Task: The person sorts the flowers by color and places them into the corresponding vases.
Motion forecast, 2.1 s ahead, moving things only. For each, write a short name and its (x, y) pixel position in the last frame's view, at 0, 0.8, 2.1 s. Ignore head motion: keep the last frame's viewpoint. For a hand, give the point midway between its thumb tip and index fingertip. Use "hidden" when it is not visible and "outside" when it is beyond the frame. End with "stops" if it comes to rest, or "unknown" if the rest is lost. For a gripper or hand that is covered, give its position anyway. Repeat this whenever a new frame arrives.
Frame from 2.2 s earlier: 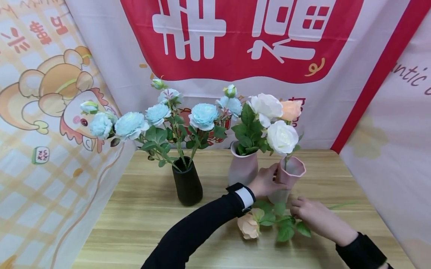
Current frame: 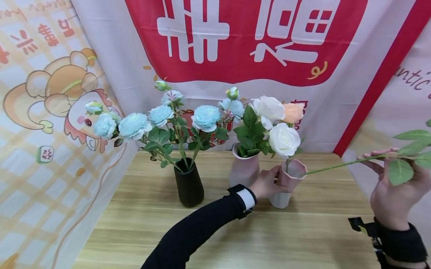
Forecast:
peach rose with leafy stem: (411, 155) (352, 129) (302, 139)
right hand: (378, 149) (321, 154) (302, 165)

